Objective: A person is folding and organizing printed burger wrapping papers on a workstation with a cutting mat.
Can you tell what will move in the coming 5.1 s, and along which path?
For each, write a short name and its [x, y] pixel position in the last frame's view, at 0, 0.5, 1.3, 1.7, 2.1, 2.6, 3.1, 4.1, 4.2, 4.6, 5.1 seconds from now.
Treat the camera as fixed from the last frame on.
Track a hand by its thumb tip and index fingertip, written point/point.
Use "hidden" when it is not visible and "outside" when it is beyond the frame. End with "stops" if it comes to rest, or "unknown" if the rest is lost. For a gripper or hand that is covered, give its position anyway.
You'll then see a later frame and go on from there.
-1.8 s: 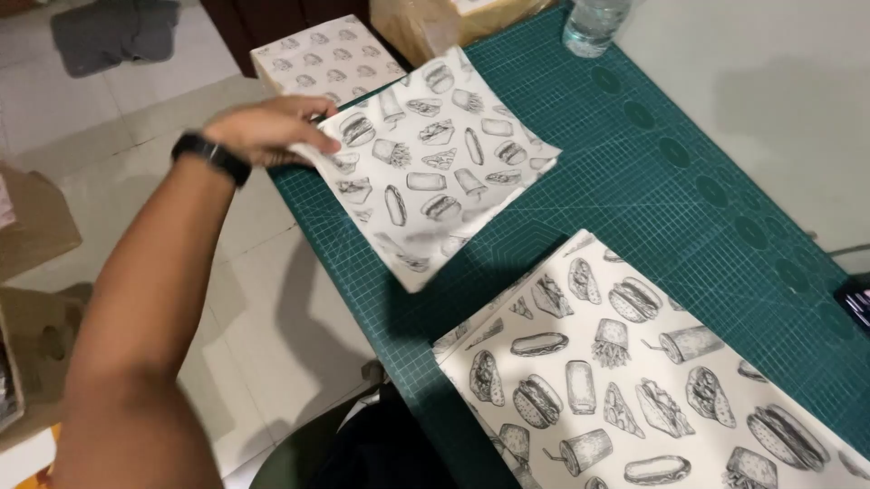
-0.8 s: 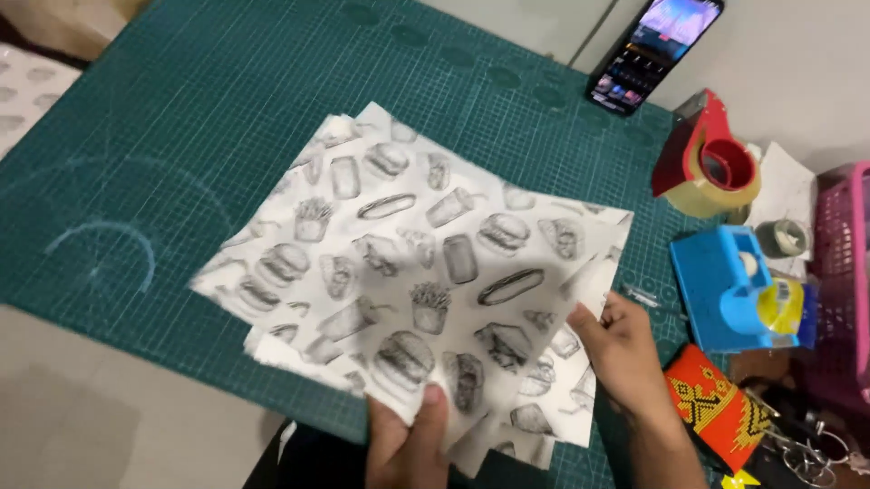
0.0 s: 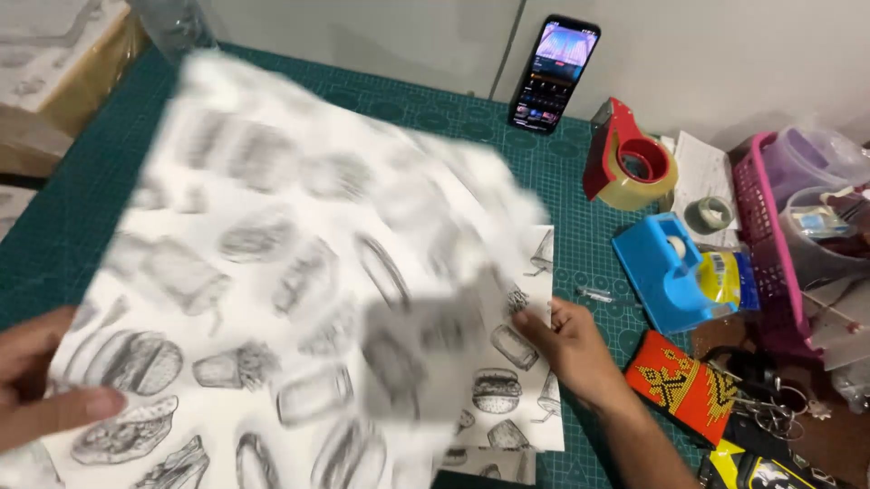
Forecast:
sheaf of burger-print wrapping papers: [292, 299] [383, 353] [396, 320] [408, 323] [422, 326] [410, 275] [411, 68] [405, 138] [404, 134] [409, 110] [412, 104]
large stack of burger-print wrapping papers: [496, 394] hidden hidden hidden hidden hidden [392, 318] stops
left hand: [122, 403]/[113, 363] [293, 291]/[295, 284] [321, 257]/[333, 264] [290, 231]/[312, 223] [217, 216]/[233, 186] [264, 239]/[280, 213] [286, 77]/[265, 45] [318, 105]/[307, 81] [320, 99]/[310, 78] [295, 83]/[275, 75] [307, 86]/[285, 78]
right hand: [515, 322]/[503, 332] [525, 322]/[500, 311] [532, 304]/[499, 304] [524, 318]/[502, 316] [546, 321]/[531, 311] [558, 275]/[550, 261] [540, 119]/[534, 117] [498, 141]/[521, 110] [499, 138]/[521, 109] [539, 135]/[564, 120] [530, 118]/[567, 98]

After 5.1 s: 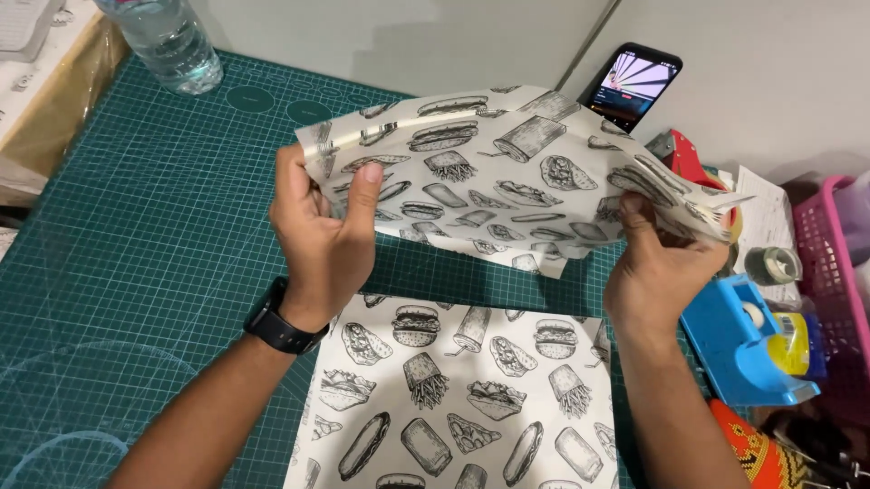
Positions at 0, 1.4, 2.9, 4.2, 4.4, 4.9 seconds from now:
sheaf of burger-print wrapping papers: [496, 183] [487, 177] [483, 199] [412, 170] stops
left hand: [373, 167]/[344, 155] [369, 181]/[341, 163] [372, 193]/[371, 166] [338, 138]/[324, 128] [342, 137]/[329, 128] [315, 232]/[299, 141]
right hand: [629, 194]/[680, 177] [587, 206]/[615, 170] [592, 216]/[613, 179] [499, 170]/[522, 156] [504, 169]/[530, 154] [500, 167]/[531, 147]

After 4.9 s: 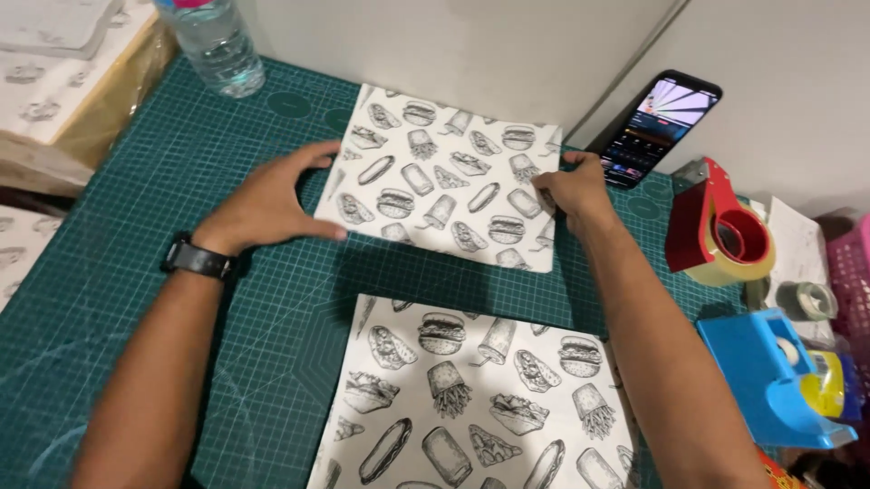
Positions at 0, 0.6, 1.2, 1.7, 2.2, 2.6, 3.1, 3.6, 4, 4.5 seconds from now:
left hand: [351, 234]/[340, 144] [342, 227]/[344, 175] [353, 233]/[344, 209] [356, 229]/[345, 211] [357, 228]/[346, 222] [355, 227]/[345, 210] [353, 226]/[346, 211] [353, 226]/[351, 204] stops
right hand: [530, 181]/[561, 163] [529, 181]/[561, 162] [528, 183]/[556, 165] [526, 181]/[557, 164] [526, 180]/[555, 163] [527, 180]/[556, 164] [553, 165]/[575, 156] [532, 211]/[532, 184] [537, 167]/[538, 147] [535, 168]/[540, 142]

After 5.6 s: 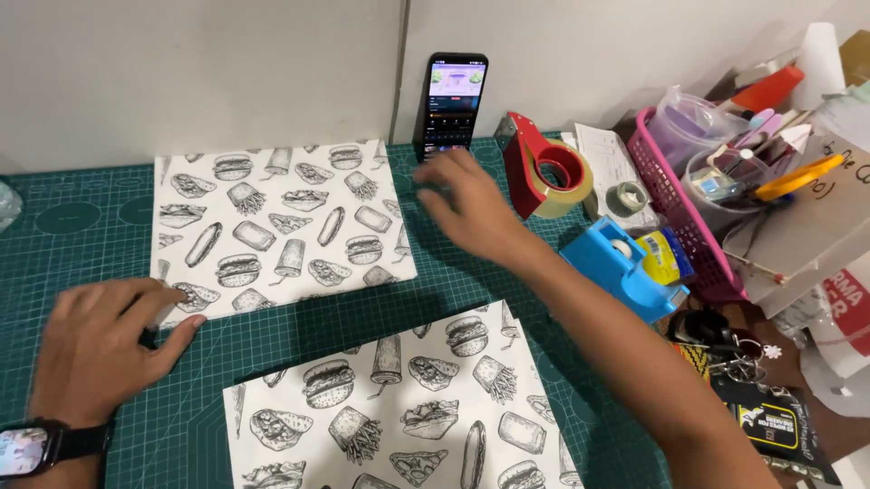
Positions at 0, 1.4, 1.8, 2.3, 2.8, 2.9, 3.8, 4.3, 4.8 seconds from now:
large stack of burger-print wrapping papers: [401, 428] [404, 478] [397, 463] stops
left hand: [195, 327]/[177, 301] [481, 352]/[463, 336] [473, 344]/[473, 344] [467, 345]/[465, 365] [466, 360]/[478, 362] [462, 356]/[480, 362] [451, 363]/[482, 361] [458, 357]/[483, 355] [459, 355]/[481, 359]
right hand: [427, 196]/[420, 184] [518, 369]/[525, 335] [528, 372]/[544, 347] [532, 369]/[551, 342] [530, 367]/[550, 342] [539, 359]/[556, 336] [540, 354]/[554, 336] [534, 351]/[546, 327] [527, 347]/[534, 322]

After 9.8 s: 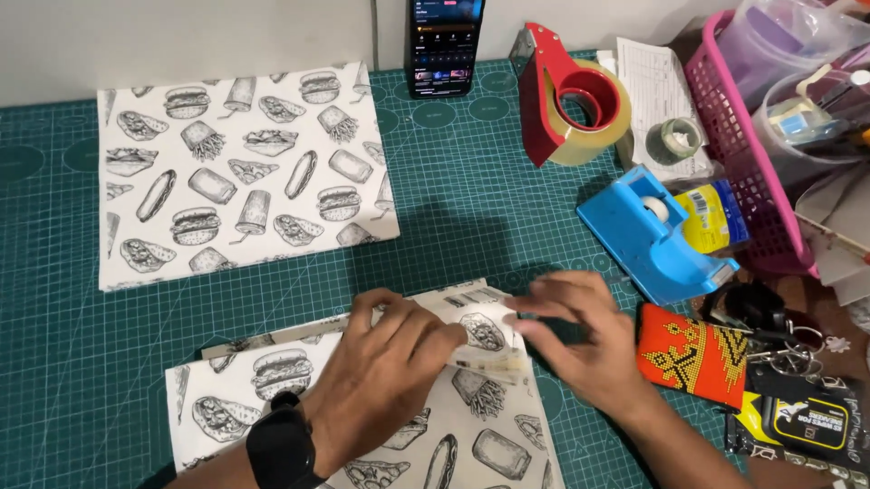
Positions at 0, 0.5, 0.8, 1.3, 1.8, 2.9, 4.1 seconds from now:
right hand: [513, 333]/[527, 298] [507, 329]/[519, 300] [525, 333]/[537, 311] [515, 331]/[532, 302] [515, 330]/[531, 298] [511, 327]/[528, 293] [520, 339]/[528, 322]

